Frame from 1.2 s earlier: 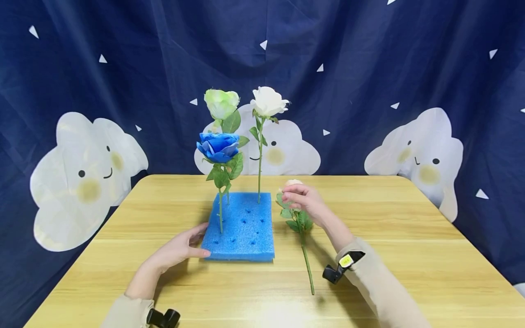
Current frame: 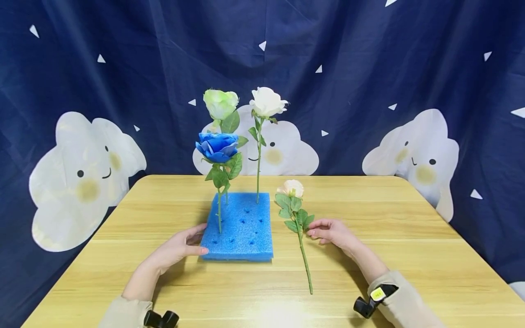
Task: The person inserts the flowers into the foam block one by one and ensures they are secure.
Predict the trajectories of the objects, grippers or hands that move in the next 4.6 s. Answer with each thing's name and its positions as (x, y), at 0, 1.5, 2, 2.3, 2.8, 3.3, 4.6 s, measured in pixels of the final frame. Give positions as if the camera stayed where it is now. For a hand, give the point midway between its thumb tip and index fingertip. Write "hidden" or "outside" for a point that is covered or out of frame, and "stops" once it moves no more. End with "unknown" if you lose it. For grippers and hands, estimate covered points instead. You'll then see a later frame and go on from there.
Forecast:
peach rose with leafy stem: (297, 224) (300, 225) (301, 225) (301, 225) (305, 224) (300, 206) (284, 168)
right hand: (309, 231) (302, 239) (306, 238) (308, 239) (308, 237) (302, 218) (276, 197)

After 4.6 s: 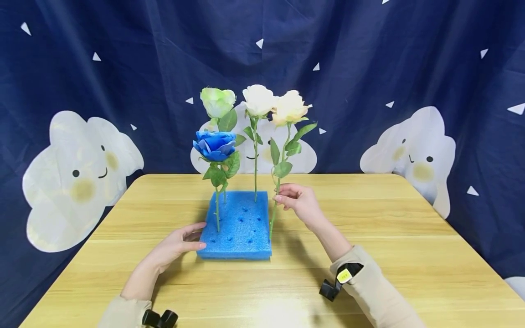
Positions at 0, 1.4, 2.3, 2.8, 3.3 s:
peach rose with leafy stem: (281, 167) (265, 161) (258, 171) stops
right hand: (274, 195) (256, 198) (253, 209) stops

